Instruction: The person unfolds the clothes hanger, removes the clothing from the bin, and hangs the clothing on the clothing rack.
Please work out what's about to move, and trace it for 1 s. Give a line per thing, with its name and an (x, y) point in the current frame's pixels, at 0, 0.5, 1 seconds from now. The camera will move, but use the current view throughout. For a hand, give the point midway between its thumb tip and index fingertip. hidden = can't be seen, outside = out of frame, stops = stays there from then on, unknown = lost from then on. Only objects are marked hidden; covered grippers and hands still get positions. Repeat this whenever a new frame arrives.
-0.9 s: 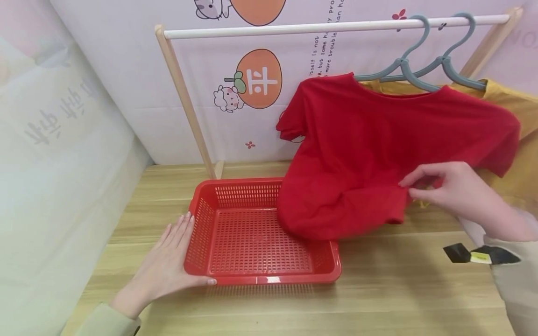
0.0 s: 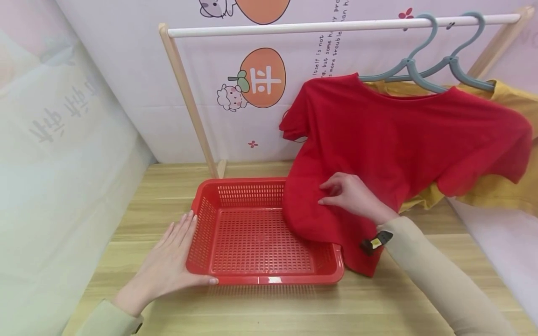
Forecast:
red T-shirt: (384, 149) (385, 149) (400, 141)
right hand: (325, 196) (331, 183) (358, 134)

